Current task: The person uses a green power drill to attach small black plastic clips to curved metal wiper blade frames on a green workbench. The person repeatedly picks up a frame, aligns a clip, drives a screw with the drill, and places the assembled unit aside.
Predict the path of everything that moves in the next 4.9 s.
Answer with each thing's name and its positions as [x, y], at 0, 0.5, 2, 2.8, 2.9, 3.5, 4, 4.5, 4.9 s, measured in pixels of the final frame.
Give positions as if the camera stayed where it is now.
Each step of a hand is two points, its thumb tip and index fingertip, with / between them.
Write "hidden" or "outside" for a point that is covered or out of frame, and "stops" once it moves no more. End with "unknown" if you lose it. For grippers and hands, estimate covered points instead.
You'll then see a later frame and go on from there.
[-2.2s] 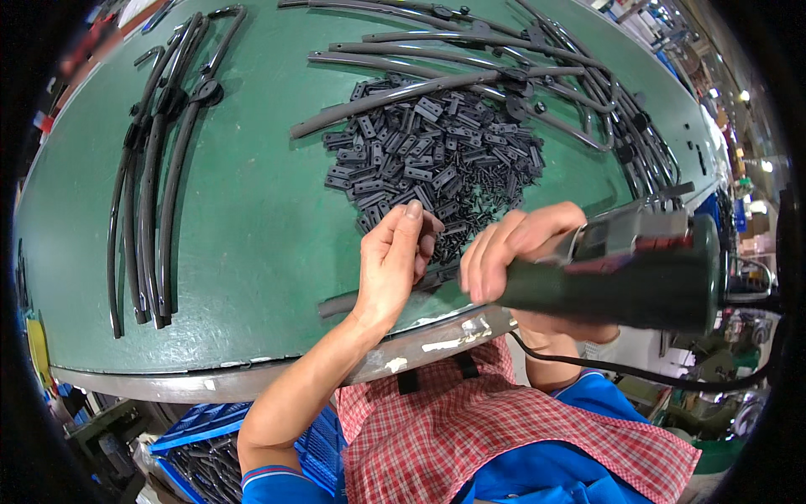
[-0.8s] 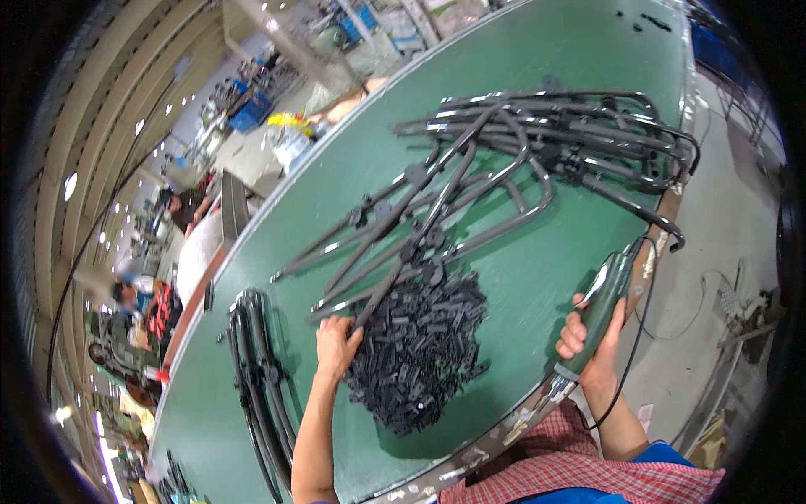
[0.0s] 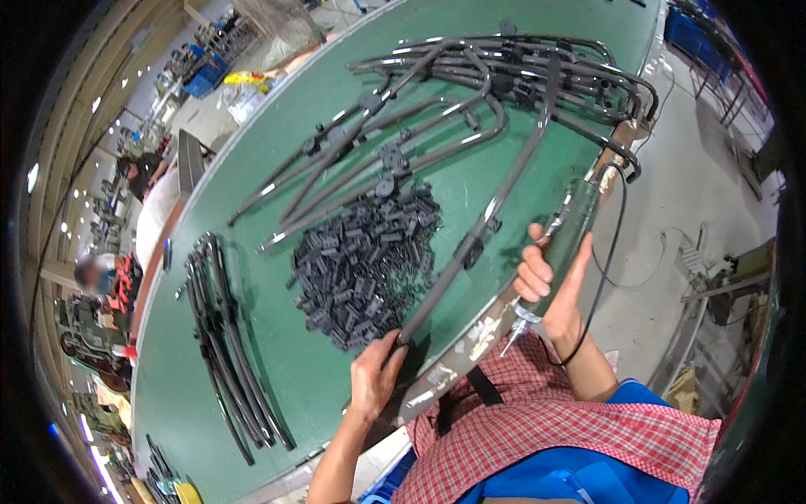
green power drill: [559, 252] [493, 275] [406, 273] [450, 242] [455, 245] [444, 276] [445, 277] [378, 315] [320, 344]
curved metal frame: [479, 234] [460, 260] [411, 328] [411, 328] [411, 328] [411, 328] [413, 323] [410, 322] [393, 343]
left hand: [402, 350]/[396, 332] [402, 345]/[396, 324] [363, 331]/[372, 322] [348, 343]/[360, 324] [347, 344]/[357, 326] [364, 295]/[354, 284] [400, 351]/[386, 343] stops
right hand: [590, 232]/[531, 228] [518, 246]/[449, 257] [473, 290]/[373, 221] [491, 214]/[418, 212] [492, 213]/[423, 216] [468, 249]/[415, 255] [468, 247]/[412, 257] [423, 362]/[340, 260] [336, 378]/[305, 323]

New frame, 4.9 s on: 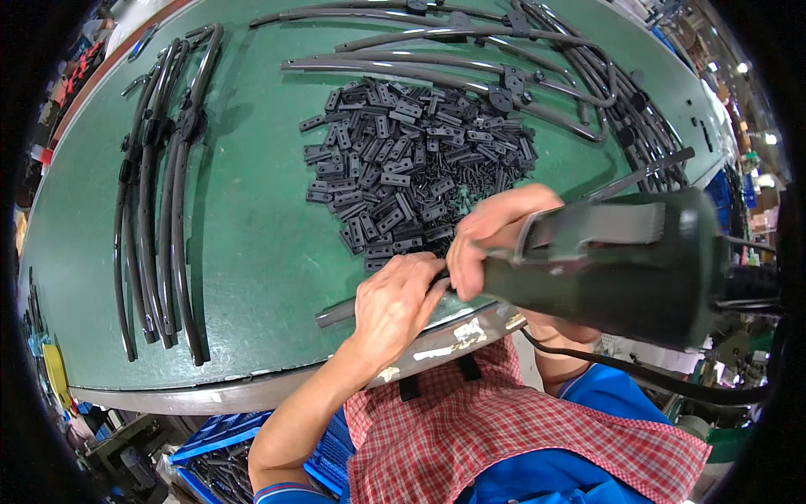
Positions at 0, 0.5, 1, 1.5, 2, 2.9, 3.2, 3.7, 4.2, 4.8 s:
green power drill: [598, 267] [594, 201] [615, 225] [602, 221] [612, 213] [588, 188] [628, 245] [605, 246] [599, 239] [601, 251]
curved metal frame: [443, 272] [479, 256] [451, 269] [451, 269] [451, 269] [461, 265] [486, 118] [182, 130] [198, 112] [198, 112]
curved metal frame: [485, 31] [485, 31] [485, 31] [485, 31] [485, 31] [485, 31] [485, 31] [485, 31] [537, 18] [573, 240]
left hand: [440, 289]/[436, 269] [436, 280]/[433, 251] [421, 263]/[423, 251] [399, 254]/[410, 244] [420, 289]/[418, 246] [437, 286]/[431, 265] [340, 248]/[332, 225] [174, 212]/[150, 190] [431, 16]/[433, 1] [420, 297]/[437, 263]
right hand: [625, 334]/[497, 203] [631, 238]/[548, 135] [670, 264]/[603, 145] [664, 270]/[591, 135] [677, 239]/[600, 132] [641, 213]/[536, 152] [660, 248]/[619, 210] [625, 247]/[606, 223] [617, 244]/[592, 221] [628, 252]/[578, 207]

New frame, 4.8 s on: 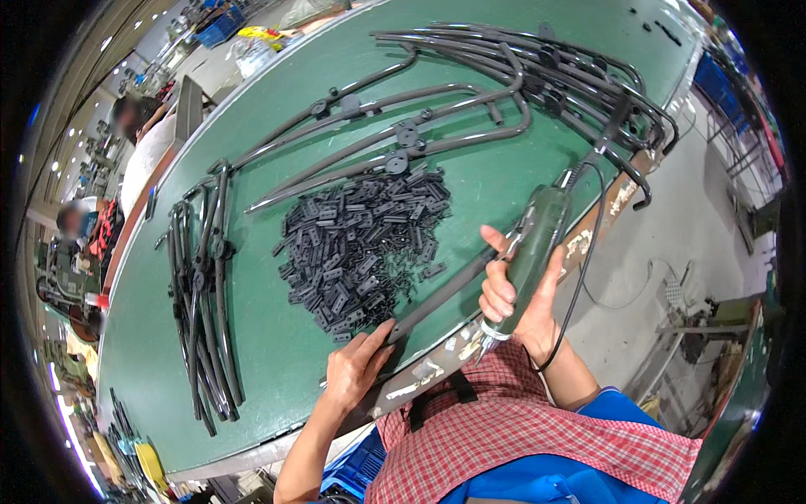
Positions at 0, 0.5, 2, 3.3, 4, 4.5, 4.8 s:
green power drill: [529, 258] [511, 271] [548, 220] [499, 272] stops
curved metal frame: [479, 267] [444, 290] stops
small black plastic clip: hidden hidden hidden hidden hidden [391, 276] [447, 279]
left hand: [388, 351]/[389, 322] [413, 284]/[409, 268] [400, 295]/[414, 283] [365, 256]/[363, 245] [357, 233]/[352, 218] [390, 266]/[402, 266] [438, 281]/[452, 271]
right hand: [567, 242]/[484, 230] [545, 263]/[469, 243] [618, 224]/[540, 153] [535, 256]/[468, 239] [534, 256]/[466, 240] [535, 250]/[469, 239] [527, 249]/[463, 243]

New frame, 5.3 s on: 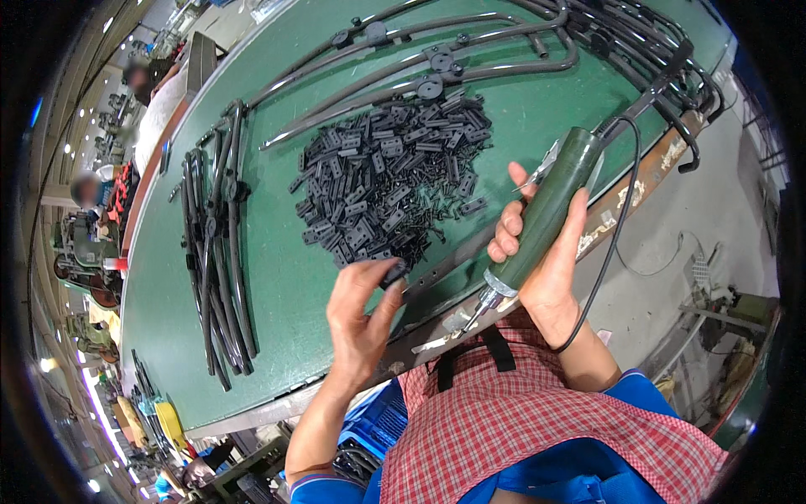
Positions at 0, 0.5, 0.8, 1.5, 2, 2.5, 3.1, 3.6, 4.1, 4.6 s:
green power drill: [545, 210] [567, 203] [499, 276] [534, 172] [484, 211] [476, 218] [470, 239] [362, 309] [627, 182] [599, 182]
curved metal frame: [479, 242] [479, 235] [457, 256] [459, 247] [436, 270] [438, 268] [444, 268] [434, 279] [308, 136] [190, 215]
small black plastic clip: [394, 273] [438, 272] [440, 271] [442, 270] [424, 281] [434, 274] [436, 275] hidden hidden hidden
left hand: [398, 286]/[392, 262] [436, 288]/[428, 266] [438, 287]/[430, 265] [441, 286]/[432, 266] [432, 286]/[414, 254] [428, 286]/[426, 267] [439, 291]/[424, 263] [437, 297]/[432, 276] [301, 262]/[308, 254] [197, 275]/[191, 283]
right hand: [590, 190]/[513, 172] [645, 207]/[524, 135] [597, 364]/[434, 168] [634, 222]/[476, 98] [606, 259]/[425, 129] [589, 260]/[416, 146] [581, 306]/[407, 155] [358, 318]/[330, 275] [663, 177]/[599, 147] [630, 172]/[580, 159]

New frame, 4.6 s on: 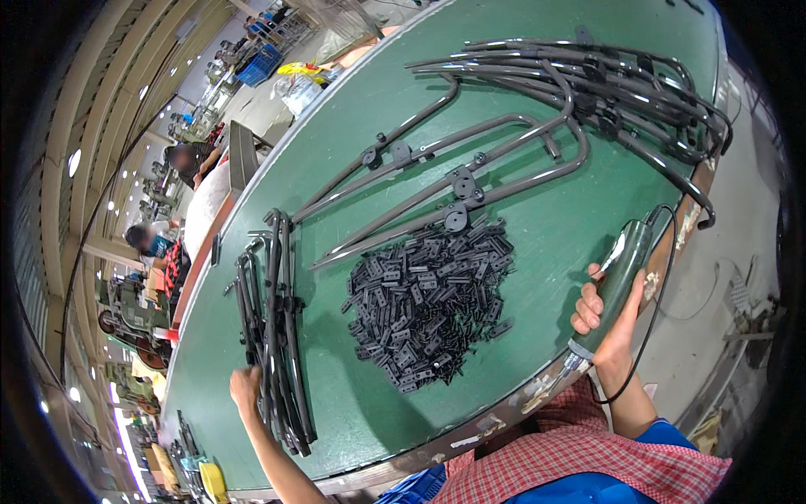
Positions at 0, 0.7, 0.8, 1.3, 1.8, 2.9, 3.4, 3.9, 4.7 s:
green power drill: [613, 287] [614, 283] [616, 282] [609, 303] [528, 305] [587, 303] [572, 323] stops
curved metal frame: [461, 178] [479, 177] [499, 200] [528, 341] [521, 356] [503, 366] stops
small black plastic clip: hidden hidden hidden hidden hidden hidden hidden [425, 346] [471, 385]
left hand: [260, 367]/[254, 372] [390, 244]/[382, 251] [422, 288]/[424, 287] [486, 386]/[483, 365] [486, 385]/[484, 364] [486, 394]/[476, 364] [434, 349]/[427, 337] [430, 345]/[425, 339] [469, 394]/[460, 385]
right hand: [643, 269]/[595, 271] [641, 267]/[593, 267] [645, 269]/[595, 266] [665, 299]/[572, 264] [540, 351]/[490, 262] [635, 290]/[565, 264] [611, 304]/[546, 292] [611, 306]/[544, 293] [628, 320]/[531, 274]

